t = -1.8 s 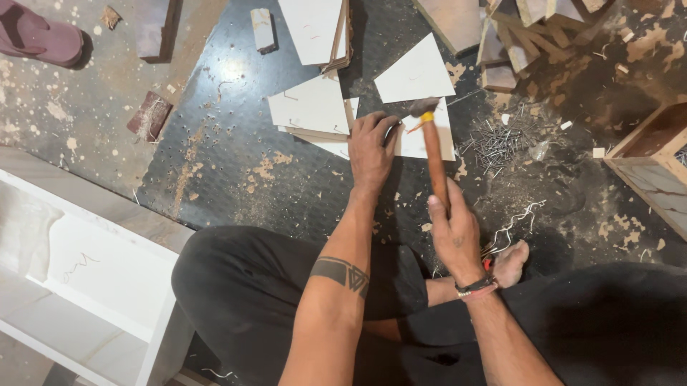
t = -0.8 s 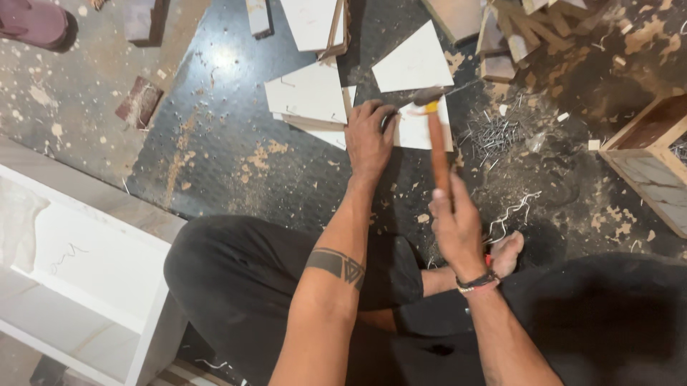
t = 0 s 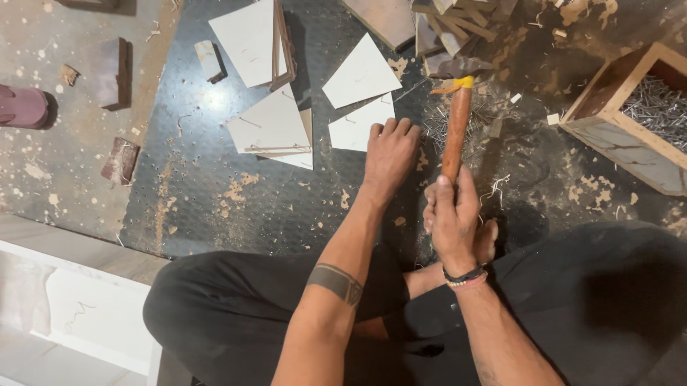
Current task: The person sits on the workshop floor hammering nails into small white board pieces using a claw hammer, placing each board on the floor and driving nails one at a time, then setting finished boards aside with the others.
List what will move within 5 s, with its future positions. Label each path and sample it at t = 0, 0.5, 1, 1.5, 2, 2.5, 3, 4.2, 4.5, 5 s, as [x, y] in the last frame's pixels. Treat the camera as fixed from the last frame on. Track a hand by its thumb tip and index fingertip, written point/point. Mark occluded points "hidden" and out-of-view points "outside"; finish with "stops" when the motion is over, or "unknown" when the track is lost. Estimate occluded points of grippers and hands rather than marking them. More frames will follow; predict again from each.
claw hammer with wooden handle: [455, 134] [451, 140] [420, 205] [446, 181] [437, 174] [435, 176] [429, 172] [463, 163] [455, 164] [434, 168]
white trapezoid board piece: [361, 124] [361, 124] [361, 124] [370, 111] stops
left hand: [413, 141]/[413, 135] [379, 130]/[372, 133] [367, 130]/[367, 119] [389, 131]/[391, 122] [397, 132]/[397, 125] [399, 135]/[400, 127] [402, 134]/[400, 127] [384, 143]/[383, 121] [354, 126]/[349, 116] [365, 129]/[362, 124]
right hand: [442, 178]/[438, 180] [433, 179]/[433, 172] [416, 232]/[415, 219] [453, 208]/[434, 197] [425, 213]/[433, 197] [429, 216]/[445, 190] [434, 215]/[442, 195] [450, 204]/[448, 186] [480, 208]/[446, 182] [425, 209]/[429, 187]

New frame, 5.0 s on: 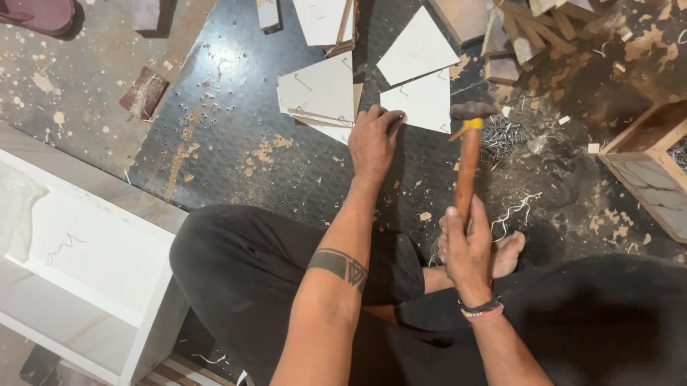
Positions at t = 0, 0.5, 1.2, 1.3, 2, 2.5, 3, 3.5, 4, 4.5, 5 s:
claw hammer with wooden handle: [467, 172] [432, 159] [456, 163] [471, 158] [485, 155] [479, 154] [510, 158] [530, 160] [519, 157] [501, 155] [477, 160]
white trapezoid board piece: [420, 102] [418, 104] [419, 100] [416, 96] [319, 93] [312, 105] stops
white trapezoid board piece: [418, 49] [418, 49] [418, 49] [418, 49] [418, 49] [419, 45] [413, 101] [420, 115] stops
left hand: [402, 119]/[400, 114] [403, 119]/[400, 115] [402, 117]/[399, 114] [400, 112]/[396, 108] [296, 79]/[283, 56] [404, 102]/[405, 64] [405, 156]/[414, 133] [468, 151]/[458, 140] [457, 143]/[451, 136] [450, 130]/[450, 124] [439, 121]/[443, 106]
right hand: [450, 210]/[455, 190] [431, 195]/[446, 170] [448, 199]/[450, 183] [457, 197]/[459, 183] [463, 191]/[464, 176] [457, 190]/[460, 175] [479, 189]/[478, 182] [494, 190]/[493, 183] [484, 188]/[486, 180] [471, 189]/[472, 183] [456, 189]/[456, 183]

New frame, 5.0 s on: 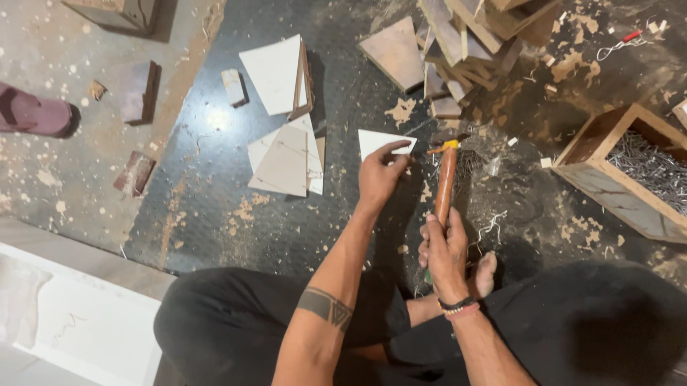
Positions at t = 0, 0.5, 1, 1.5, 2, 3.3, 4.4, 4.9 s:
claw hammer with wooden handle: [444, 188] [444, 186] [444, 189] [447, 192] [430, 189] [466, 182] [448, 198] [426, 211]
left hand: [405, 156]/[407, 142] [404, 150]/[401, 144] [407, 151]/[406, 145] [410, 151]/[408, 144] [410, 150]/[409, 143] [390, 178]/[387, 167] stops
right hand: [430, 218]/[431, 212] [428, 219]/[429, 216] [427, 221]/[432, 210] [434, 228]/[446, 207] [436, 224]/[443, 208] [444, 219]/[447, 202] [435, 236]/[438, 217] [423, 249]/[430, 227]

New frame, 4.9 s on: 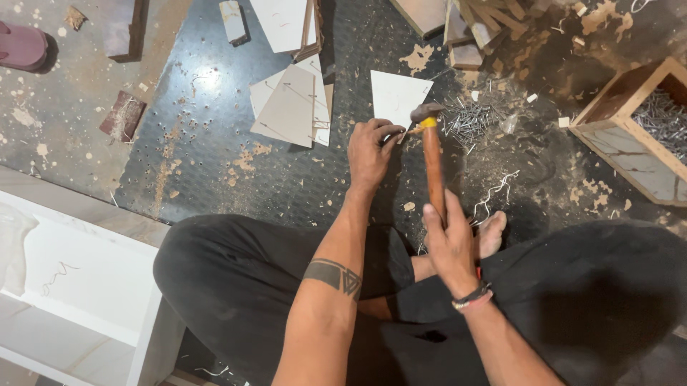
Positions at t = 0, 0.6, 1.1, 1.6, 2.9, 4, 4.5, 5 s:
claw hammer with wooden handle: [434, 169] [436, 177] [460, 155] [493, 156] [469, 157] [432, 161] [433, 160] [496, 150]
white trapezoid board piece: [398, 99] [398, 98] [379, 97] [394, 95] [399, 91] stops
left hand: [400, 136]/[399, 127] [399, 138]/[400, 129] [393, 130]/[391, 126] [426, 145]/[430, 128] [399, 126]/[400, 116] [406, 122]/[405, 114] [407, 121]/[405, 113] [429, 138]/[426, 121]
right hand: [429, 208]/[436, 187] [429, 213]/[437, 199] [445, 196]/[443, 185] [462, 191]/[462, 179] [441, 196]/[445, 181] [431, 196]/[437, 182] [433, 194]/[436, 185] [472, 188]/[465, 177]

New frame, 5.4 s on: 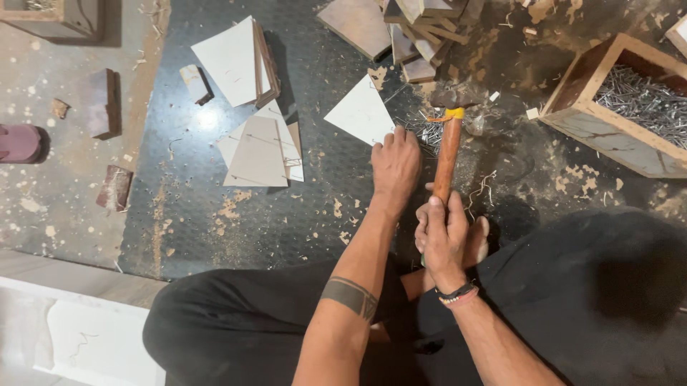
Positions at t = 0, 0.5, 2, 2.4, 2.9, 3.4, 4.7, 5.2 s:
claw hammer with wooden handle: [447, 159] [443, 161] [380, 144] [388, 148] [419, 145] outside hidden hidden
white trapezoid board piece: [362, 112] [362, 112] [372, 113] [369, 113] [347, 130] [299, 48] hidden hidden
left hand: [410, 150]/[409, 145] [357, 130]/[355, 123] [346, 118]/[343, 112] [344, 116]/[342, 112] [327, 121]/[321, 113] [267, 8]/outside unknown
right hand: [435, 201]/[428, 189] [431, 200]/[425, 187] [390, 182]/[395, 164] [395, 180]/[400, 171] [417, 184]/[417, 185] [454, 42]/[464, 2] unknown

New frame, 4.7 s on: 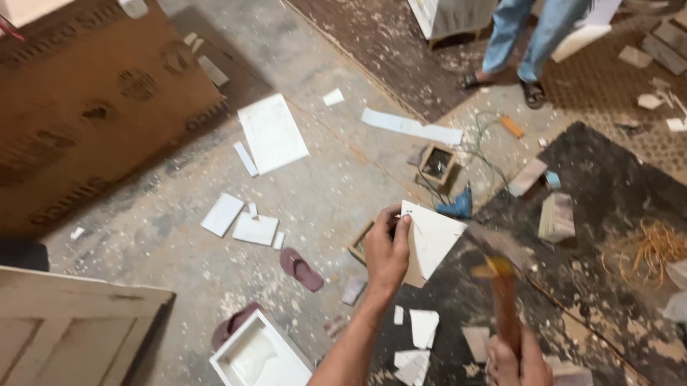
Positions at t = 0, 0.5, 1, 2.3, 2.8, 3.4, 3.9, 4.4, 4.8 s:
claw hammer with wooden handle: [507, 306] [391, 144] [343, 67] outside outside outside outside outside outside
white trapezoid board piece: [429, 240] [327, 94] [305, 10] outside outside outside outside outside outside
left hand: [408, 217]/[403, 207] [304, 76]/[303, 71] outside outside outside outside outside outside outside
right hand: [492, 324]/[500, 312] [398, 177]/[405, 167] [349, 78]/[354, 72] outside outside outside outside outside outside

